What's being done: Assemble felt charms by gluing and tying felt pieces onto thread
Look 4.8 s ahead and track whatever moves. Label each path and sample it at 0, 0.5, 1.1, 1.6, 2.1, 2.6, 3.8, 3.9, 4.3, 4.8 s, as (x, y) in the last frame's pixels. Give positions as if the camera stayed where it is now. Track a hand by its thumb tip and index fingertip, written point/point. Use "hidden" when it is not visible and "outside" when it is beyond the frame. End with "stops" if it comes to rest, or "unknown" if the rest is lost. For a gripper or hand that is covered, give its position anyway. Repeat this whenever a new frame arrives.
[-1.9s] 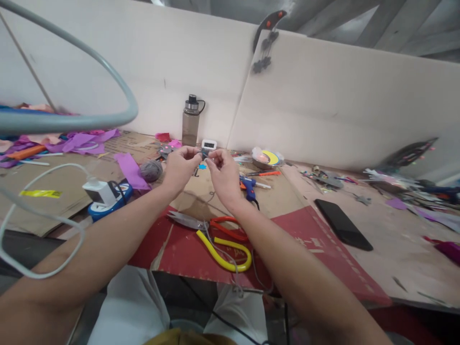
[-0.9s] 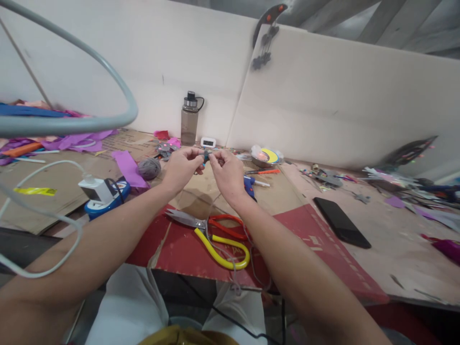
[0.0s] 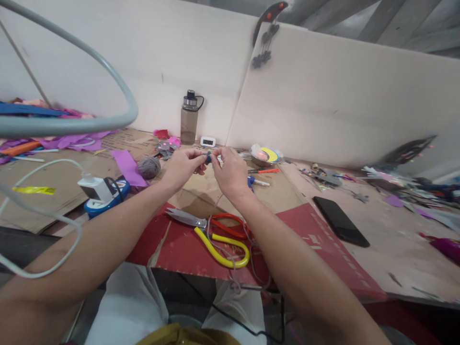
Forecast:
small grey star charm: (208, 158) (211, 158) (207, 156) (213, 157) (211, 169) (210, 170) (166, 142) (165, 141) (164, 141) (183, 141)
grey yarn thread: (216, 206) (217, 206) (215, 204) (217, 202) (222, 203) (221, 203) (223, 88) (236, 60) (195, 197) (211, 198)
blue hot glue gun: (251, 181) (251, 181) (251, 181) (251, 181) (251, 181) (251, 181) (251, 181) (251, 181) (251, 181) (245, 164)
left hand: (210, 156)/(209, 161) (214, 160)/(212, 162) (207, 157)/(206, 159) (214, 160)/(213, 161) (216, 168)/(213, 169) (210, 170)/(209, 171) (167, 140)/(164, 142) (165, 140)/(162, 141) (164, 139)/(162, 140) (184, 141)/(182, 144)
right hand: (213, 154)/(212, 156) (214, 154)/(214, 156) (210, 154)/(210, 161) (215, 154)/(215, 158) (212, 165)/(213, 168) (210, 163)/(212, 168) (247, 69)/(243, 79) (271, 25)/(266, 37) (245, 260)/(237, 268) unknown

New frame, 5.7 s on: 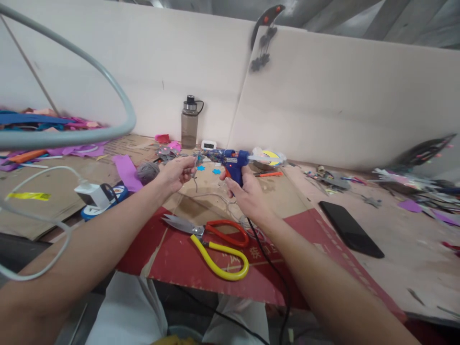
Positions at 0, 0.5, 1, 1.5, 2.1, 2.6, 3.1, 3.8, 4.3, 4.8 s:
grey yarn thread: (217, 196) (216, 197) (215, 196) (216, 197) (221, 205) (205, 191) (221, 216) (220, 215) (221, 212) (219, 201)
blue hot glue gun: (235, 160) (228, 162) (228, 164) (229, 164) (245, 175) (249, 186) stops
left hand: (197, 158)/(193, 161) (200, 160)/(196, 162) (199, 160)/(197, 160) (201, 160)/(196, 161) (201, 161)/(196, 162) (198, 162)/(195, 160) (204, 163)/(201, 159) (205, 164)/(202, 164) (208, 164)/(206, 165) (207, 162)/(203, 162)

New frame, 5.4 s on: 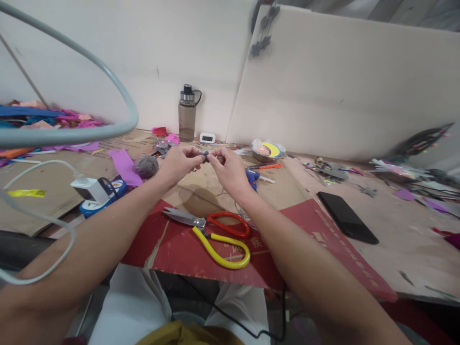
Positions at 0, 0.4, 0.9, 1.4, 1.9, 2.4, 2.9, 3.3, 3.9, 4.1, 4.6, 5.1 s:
small grey star charm: (205, 155) (195, 153) (171, 145) (177, 138) (206, 149) (212, 158) (193, 145) (183, 137) (190, 144) (192, 145) stops
grey yarn thread: (224, 194) (237, 203) (226, 106) (222, 207) (220, 206) (226, 208) (226, 207) (222, 207) (225, 205) stops
blue hot glue gun: (252, 177) (252, 177) (252, 177) (252, 177) (252, 177) (252, 177) (252, 177) (244, 174) (233, 143) (231, 145) (225, 149) (224, 149)
left hand: (206, 157)/(202, 162) (194, 151)/(193, 154) (170, 145)/(167, 144) (178, 139)/(174, 142) (206, 153)/(202, 156) (212, 161)/(209, 162) (194, 145)/(190, 148) (184, 137)/(179, 141) (190, 144)/(188, 148) (192, 145)/(189, 149) (195, 147)/(193, 152) (195, 147)/(193, 152)
right hand: (209, 156)/(210, 158) (212, 156)/(214, 163) (249, 91)/(236, 109) (208, 177)/(211, 181) (205, 155)/(210, 153) (213, 159)/(215, 164) (215, 160)/(213, 171) (244, 181)/(249, 183) (230, 160)/(230, 151) (227, 160)/(226, 152) (224, 165)/(221, 155) (223, 166)/(220, 157)

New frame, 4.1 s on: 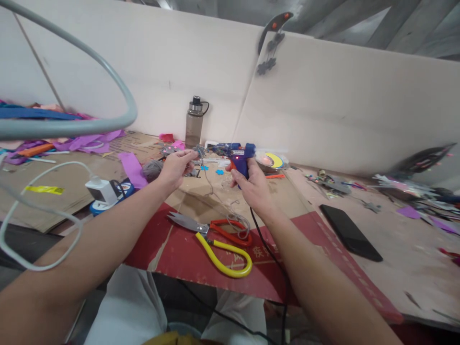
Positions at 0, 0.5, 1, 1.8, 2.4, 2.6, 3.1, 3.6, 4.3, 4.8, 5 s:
small grey star charm: (199, 152) (201, 153) (201, 153) (201, 154) (203, 154) (201, 152) (202, 153) (203, 153) (205, 153) (213, 160) (214, 160)
blue hot glue gun: (239, 155) (232, 158) (232, 159) (232, 159) (234, 158) (232, 159) (233, 159) (236, 159) (245, 174) (258, 187) (258, 187)
left hand: (199, 153)/(196, 156) (202, 155)/(201, 158) (203, 154)/(200, 159) (203, 154)/(200, 158) (203, 155)/(202, 160) (203, 154)/(200, 158) (204, 153)/(201, 158) (205, 155)/(202, 159) (203, 156)/(198, 158) (212, 166)/(209, 166) (215, 167)/(210, 166)
right hand: (233, 168)/(232, 160) (229, 173)/(227, 163) (228, 174)/(226, 165) (229, 174)/(228, 161) (229, 173)/(228, 158) (228, 173)/(226, 161) (228, 173)/(227, 161) (230, 173)/(229, 161) (243, 180)/(245, 181) (210, 172)/(222, 163) (223, 169)/(222, 165)

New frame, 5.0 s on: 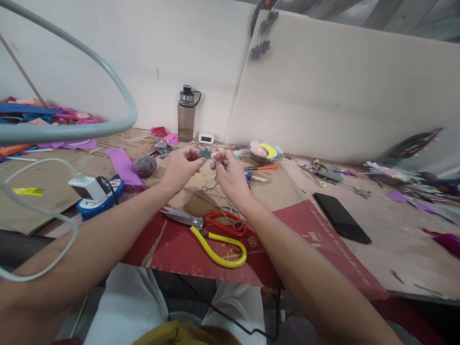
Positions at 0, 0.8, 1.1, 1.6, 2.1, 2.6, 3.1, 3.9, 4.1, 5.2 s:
small grey star charm: (206, 152) (212, 159) (213, 158) (213, 160) (213, 159) (210, 161) (214, 159) (213, 165) (213, 164) (213, 160)
left hand: (207, 160)/(201, 159) (218, 167)/(213, 161) (216, 161)/(212, 160) (217, 165)/(213, 160) (217, 162)/(211, 163) (213, 164)/(210, 164) (215, 162)/(212, 164) (216, 166)/(210, 167) (216, 165)/(208, 164) (215, 164)/(214, 162)
right hand: (215, 162)/(214, 158) (219, 156)/(219, 163) (219, 156)/(220, 165) (218, 157)/(220, 165) (216, 158)/(219, 169) (214, 158)/(215, 170) (217, 159)/(217, 162) (218, 167)/(219, 160) (221, 164)/(221, 164) (218, 160)/(219, 169)

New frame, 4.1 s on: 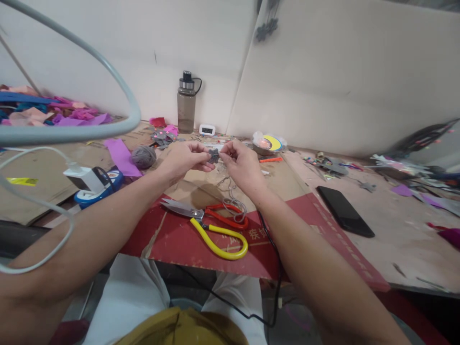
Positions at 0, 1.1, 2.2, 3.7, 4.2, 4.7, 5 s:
left hand: (217, 156)/(209, 155) (216, 154)/(214, 153) (218, 156)/(218, 157) (215, 153)/(214, 157) (217, 156)/(215, 160) (214, 154)/(210, 156) (215, 155)/(211, 157)

